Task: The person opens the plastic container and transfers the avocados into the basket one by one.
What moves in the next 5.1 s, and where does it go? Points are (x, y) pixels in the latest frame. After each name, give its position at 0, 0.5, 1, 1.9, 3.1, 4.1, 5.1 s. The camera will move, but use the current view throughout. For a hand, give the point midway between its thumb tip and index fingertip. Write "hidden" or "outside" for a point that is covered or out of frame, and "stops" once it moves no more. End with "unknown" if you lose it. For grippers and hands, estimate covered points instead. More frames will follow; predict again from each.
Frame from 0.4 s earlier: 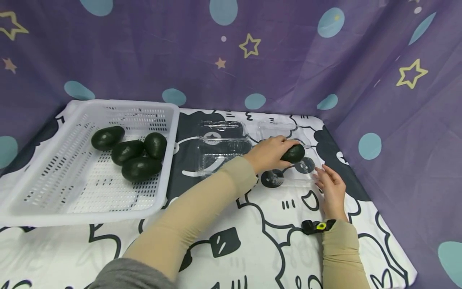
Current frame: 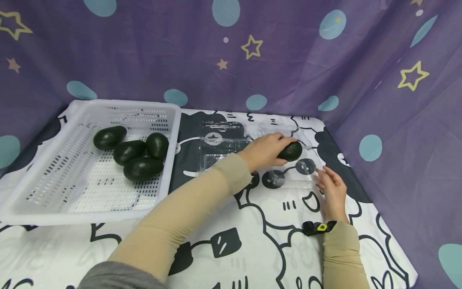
dark green avocado: (289, 151) (281, 147) (269, 142) (252, 148) (197, 154) (157, 141) (145, 144)
left hand: (287, 151) (279, 148) (267, 143) (249, 150) (194, 157) (156, 142) (141, 144)

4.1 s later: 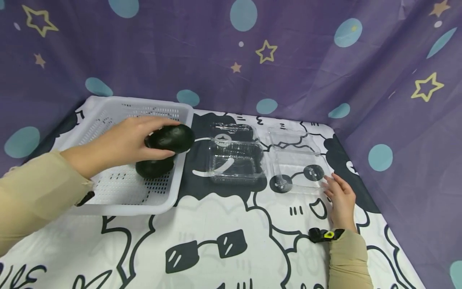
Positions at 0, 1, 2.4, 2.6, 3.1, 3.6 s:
dark green avocado: (172, 139) (159, 142) (154, 155) (155, 154) (155, 155) hidden
left hand: (171, 140) (155, 141) (150, 156) stops

